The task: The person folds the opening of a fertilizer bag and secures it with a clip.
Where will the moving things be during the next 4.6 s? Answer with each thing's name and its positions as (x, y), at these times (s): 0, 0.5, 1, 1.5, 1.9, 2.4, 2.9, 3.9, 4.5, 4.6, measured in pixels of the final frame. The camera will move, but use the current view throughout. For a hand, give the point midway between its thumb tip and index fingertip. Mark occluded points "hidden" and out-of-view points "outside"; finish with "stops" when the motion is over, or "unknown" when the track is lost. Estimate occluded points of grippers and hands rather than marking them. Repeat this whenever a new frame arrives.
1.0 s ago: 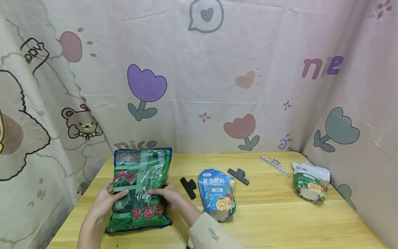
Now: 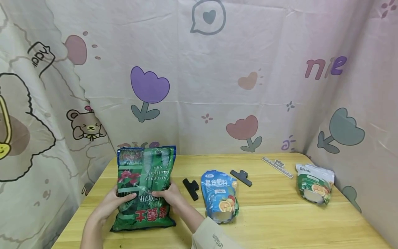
large green soil bag: (145, 188) (146, 180) (143, 177) (144, 178) (143, 179) stops
left hand: (123, 187) (124, 182) (122, 181) (126, 180) (124, 179) (120, 177) (118, 174) (103, 159) stops
right hand: (152, 187) (155, 183) (155, 181) (161, 176) (157, 175) (154, 176) (155, 175) (163, 160) (164, 158) (161, 154)

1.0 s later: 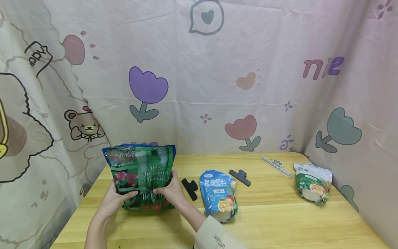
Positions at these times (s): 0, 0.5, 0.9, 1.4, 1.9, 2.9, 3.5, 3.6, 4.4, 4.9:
left hand: (121, 181) (125, 181) (122, 179) (118, 178) (117, 175) (102, 159) (101, 158) (101, 158) (102, 155) (127, 164)
right hand: (154, 182) (160, 176) (156, 175) (153, 176) (153, 176) (162, 160) (163, 158) (160, 154) (152, 163) (154, 164)

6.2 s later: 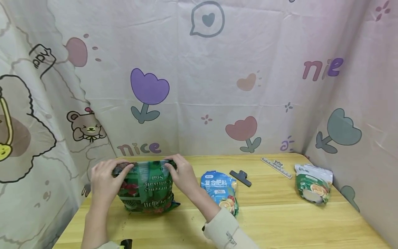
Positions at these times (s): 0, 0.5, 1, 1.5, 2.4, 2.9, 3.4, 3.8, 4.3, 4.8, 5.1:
left hand: (123, 166) (106, 164) (104, 166) (106, 165) (135, 167) (146, 171) (145, 173) (140, 174) (123, 173) (115, 170) (109, 170)
right hand: (159, 163) (166, 162) (167, 163) (167, 163) (163, 165) (156, 168) (156, 170) (154, 171) (163, 169) (164, 168) (166, 170)

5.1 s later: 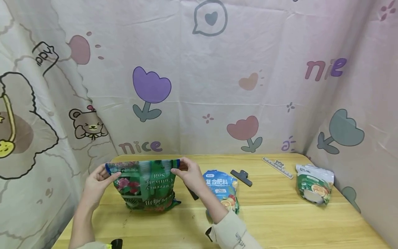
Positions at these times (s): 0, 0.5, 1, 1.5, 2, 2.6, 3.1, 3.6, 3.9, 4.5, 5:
black bag clip: (193, 193) (193, 193) (193, 193) (193, 193) (193, 193) (193, 193) (193, 193) (193, 193) (193, 193) (186, 185) (189, 192)
left hand: (111, 168) (109, 172) (112, 165) (135, 167) (141, 170) (140, 171) (129, 173) (123, 174) stops
right hand: (167, 168) (167, 168) (167, 166) (166, 164) (149, 167) (153, 168) (162, 168) (169, 157) (179, 159) (187, 183) (188, 186)

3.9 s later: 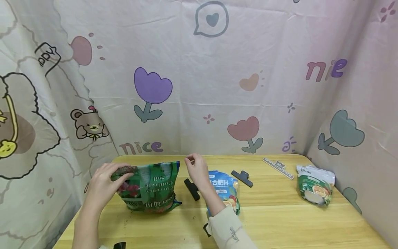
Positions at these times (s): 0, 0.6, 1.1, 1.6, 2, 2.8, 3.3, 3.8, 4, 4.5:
black bag clip: (192, 190) (188, 185) (191, 192) (186, 176) (185, 144) (157, 151) (152, 154) (144, 158) (142, 160) (140, 163)
left hand: (124, 174) (126, 173) (125, 173) (126, 172) (126, 173) (126, 172) (122, 170) (117, 169) stops
right hand: (180, 160) (188, 184) (189, 186) (184, 172) (185, 145) (162, 148) (155, 152) (148, 155) (146, 158) (140, 161)

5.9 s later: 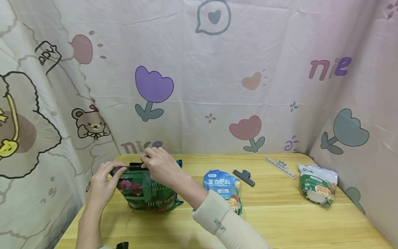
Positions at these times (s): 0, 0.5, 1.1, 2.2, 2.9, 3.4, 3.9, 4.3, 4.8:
black bag clip: (142, 165) (142, 165) (148, 163) (151, 155) (152, 154) (152, 154) (153, 152) (160, 160) (159, 163)
left hand: (118, 170) (118, 169) (119, 167) (123, 184) (127, 181) (127, 183) (128, 188) (133, 190) (132, 190)
right hand: (139, 162) (136, 163) (166, 166) (164, 180) (165, 184) (164, 185) (162, 190) (161, 193) (157, 196)

